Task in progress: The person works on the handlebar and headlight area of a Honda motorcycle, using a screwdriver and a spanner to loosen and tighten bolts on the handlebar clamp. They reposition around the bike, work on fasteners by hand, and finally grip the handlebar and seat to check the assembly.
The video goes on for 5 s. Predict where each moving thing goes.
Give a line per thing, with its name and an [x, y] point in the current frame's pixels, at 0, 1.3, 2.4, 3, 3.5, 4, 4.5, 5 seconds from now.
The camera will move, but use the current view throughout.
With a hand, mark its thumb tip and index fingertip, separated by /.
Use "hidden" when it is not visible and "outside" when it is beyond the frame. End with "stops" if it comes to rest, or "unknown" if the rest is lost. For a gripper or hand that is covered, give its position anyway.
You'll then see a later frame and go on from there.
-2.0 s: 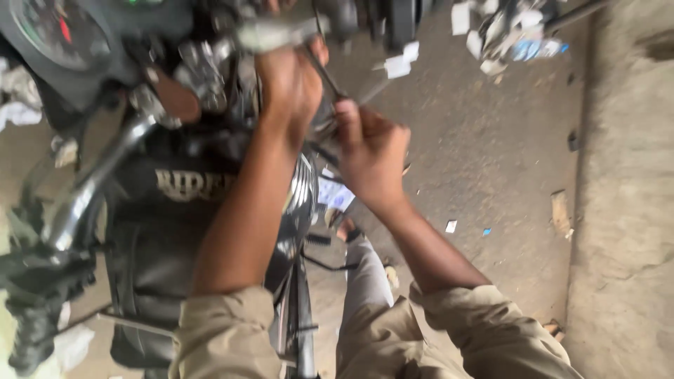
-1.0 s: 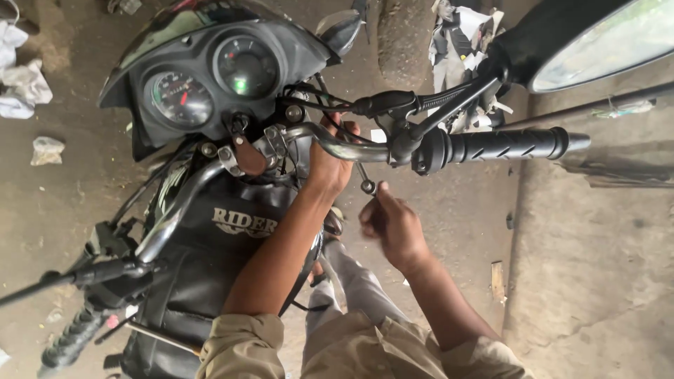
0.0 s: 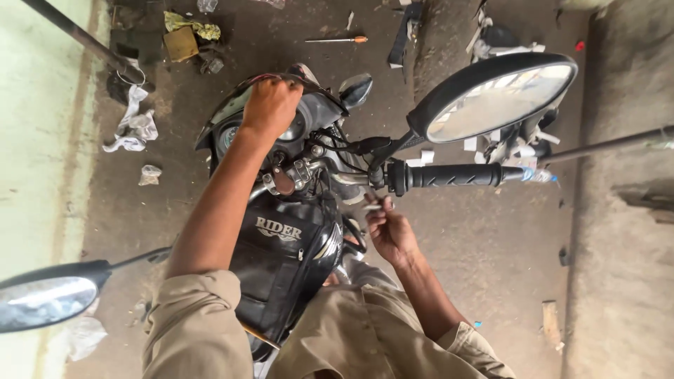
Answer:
metal T-handle socket wrench: [373, 198] [380, 203] [373, 198] [371, 186] [361, 189] [369, 200] [347, 265] [224, 323]
left hand: [290, 95]/[292, 93] [350, 171]/[358, 167] [351, 171]/[357, 165] [348, 166]/[353, 164] [348, 162]/[351, 168] [354, 235]/[357, 239] [278, 374]/[281, 356] outside
right hand: [388, 198]/[370, 197] [379, 208]/[367, 216] [372, 217]/[394, 205] [360, 190]/[352, 193] [366, 185]/[350, 189] [388, 275]/[382, 254] [300, 319]/[290, 334] outside

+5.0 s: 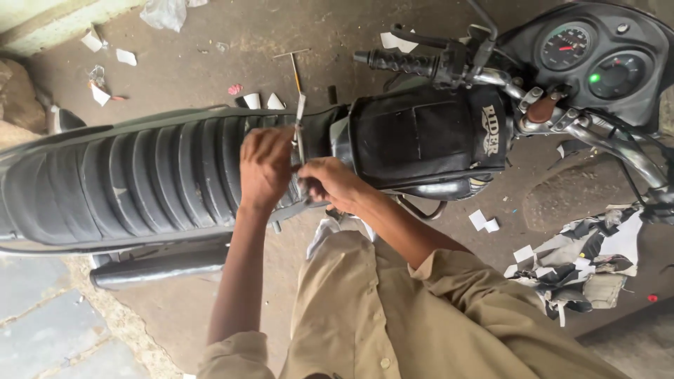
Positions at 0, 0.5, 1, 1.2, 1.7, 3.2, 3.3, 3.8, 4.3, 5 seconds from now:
metal T-handle socket wrench: [299, 142] [331, 90] [327, 54] [326, 38] stops
motorcycle handlebar with gauges and mirrors: [546, 107] [546, 107] [546, 107] [546, 107] [546, 107] [546, 107] [546, 107] [548, 165] [552, 220] [552, 178]
left hand: [287, 152]/[292, 139] [283, 165]/[241, 123] [285, 164]/[249, 120] [280, 170]/[242, 128] [290, 167]/[248, 121] [286, 165]/[246, 123] [287, 164]/[247, 122] [291, 167]/[249, 127] [273, 179]/[255, 128] [278, 177]/[259, 128]
right hand: [301, 168]/[303, 175] [322, 81]/[322, 82] [302, 112]/[297, 110] [488, 108]/[488, 102] [567, 85]/[586, 93] outside outside [570, 278]/[595, 287] [516, 280]/[538, 285] [535, 278]/[546, 286]

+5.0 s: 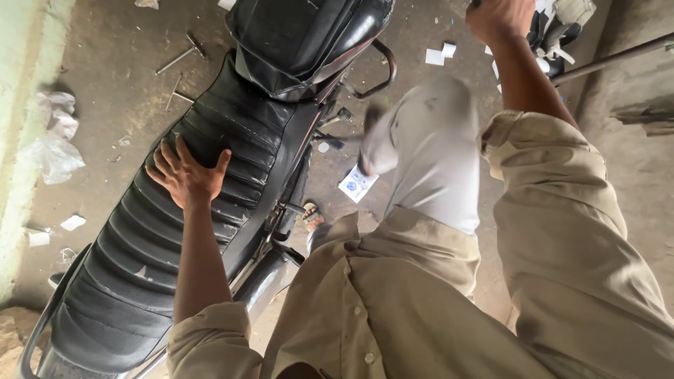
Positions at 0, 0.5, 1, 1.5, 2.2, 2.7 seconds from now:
right hand: [476, 7]/[490, 5] [478, 12]/outside outside outside outside unknown

